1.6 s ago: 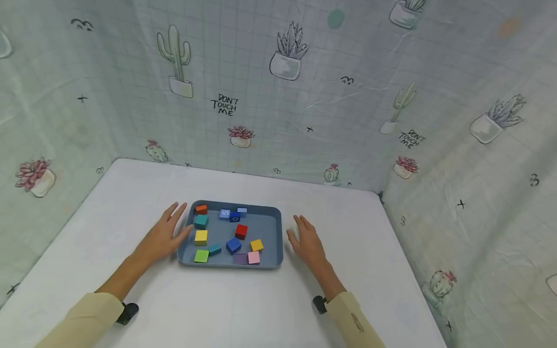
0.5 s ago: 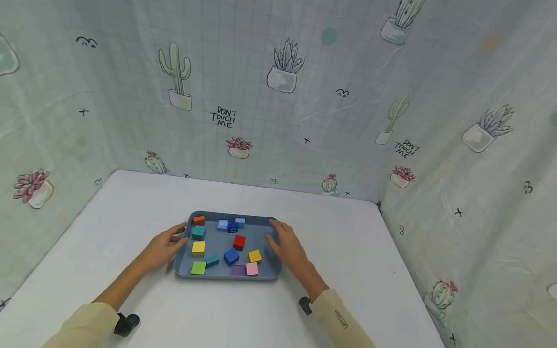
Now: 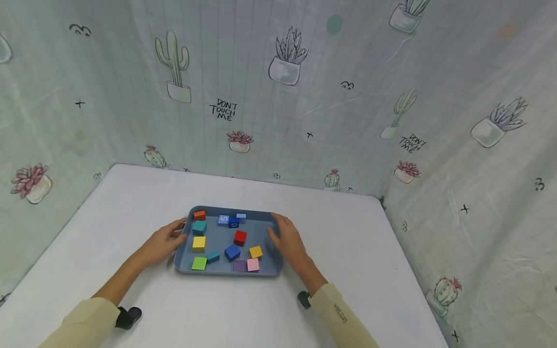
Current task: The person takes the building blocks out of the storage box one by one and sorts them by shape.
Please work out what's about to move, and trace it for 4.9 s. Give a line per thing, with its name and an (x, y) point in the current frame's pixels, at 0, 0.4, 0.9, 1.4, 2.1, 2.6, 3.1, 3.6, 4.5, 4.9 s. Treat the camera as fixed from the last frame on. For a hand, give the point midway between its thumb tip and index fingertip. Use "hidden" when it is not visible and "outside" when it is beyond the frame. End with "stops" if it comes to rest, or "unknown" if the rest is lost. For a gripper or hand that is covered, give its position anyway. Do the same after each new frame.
right hand: (267, 222) (265, 221) (261, 221) (254, 222) (253, 221) (251, 222) (246, 232) (248, 245) (249, 242) (248, 247)

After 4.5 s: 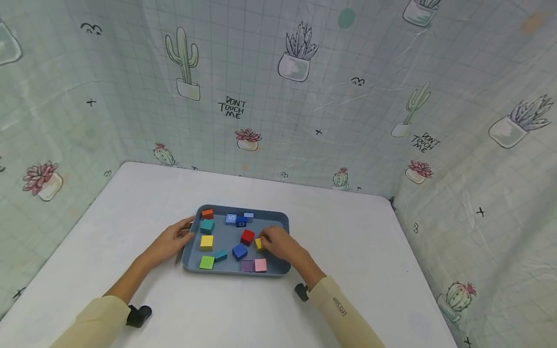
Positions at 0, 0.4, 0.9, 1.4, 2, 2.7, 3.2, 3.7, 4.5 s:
golden yellow cube block: (259, 244) (262, 242) (263, 239) (274, 229) (297, 219) (299, 229) stops
right hand: (257, 241) (256, 246) (259, 242) (271, 231) (295, 221) (298, 231) (297, 229) (309, 225) (297, 214)

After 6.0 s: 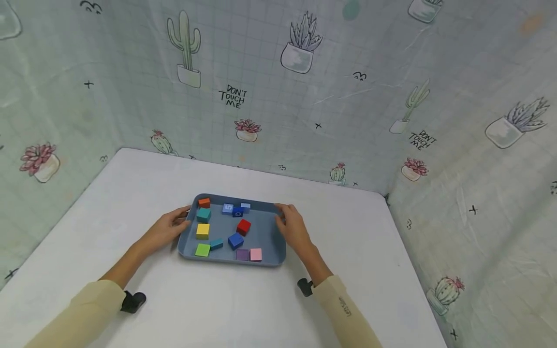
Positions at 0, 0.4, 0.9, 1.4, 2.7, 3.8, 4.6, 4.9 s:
red cube block: (244, 227) (244, 227) (244, 227) (244, 226) (269, 214) (293, 213) (307, 215) (308, 219)
right hand: (272, 212) (268, 213) (251, 225) (243, 230) (268, 216) (292, 215) (306, 218) (308, 220)

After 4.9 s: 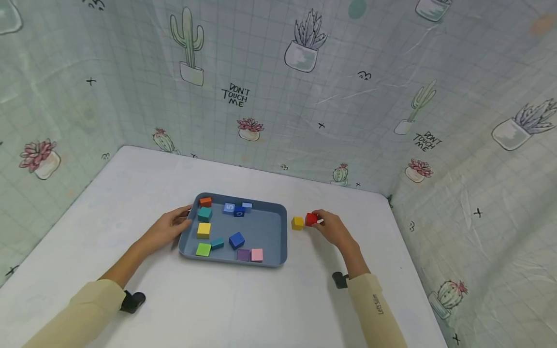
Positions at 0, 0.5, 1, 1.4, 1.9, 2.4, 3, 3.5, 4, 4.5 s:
right hand: (310, 221) (312, 225) (310, 226) (309, 225) (312, 214) (306, 212) (295, 212) (290, 213) (268, 220) (245, 230)

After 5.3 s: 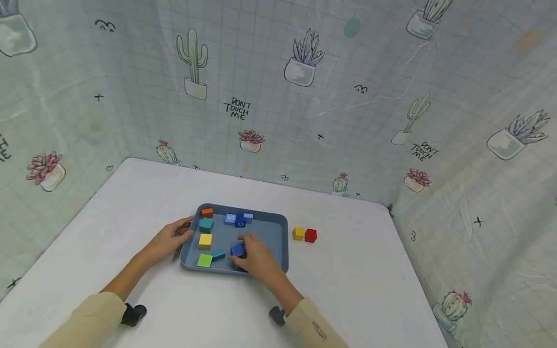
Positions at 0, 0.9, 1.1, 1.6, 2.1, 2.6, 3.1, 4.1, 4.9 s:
plain blue cube block: (237, 250) (239, 250) (242, 247) (249, 245) (254, 243) (259, 239) (277, 236) (322, 240) (329, 245)
right hand: (231, 250) (239, 251) (241, 249) (249, 247) (253, 245) (259, 241) (277, 238) (322, 242) (330, 245)

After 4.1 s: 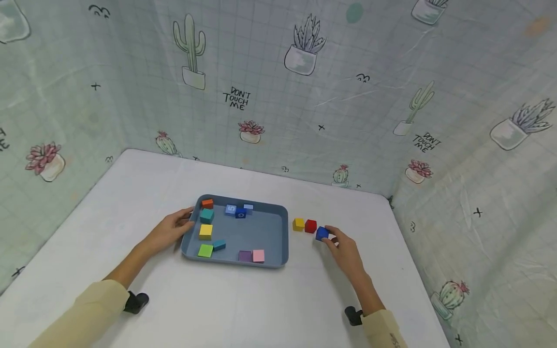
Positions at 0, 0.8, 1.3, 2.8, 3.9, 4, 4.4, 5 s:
right hand: (322, 235) (329, 238) (330, 238) (326, 233) (325, 229) (325, 229) (326, 224) (323, 223)

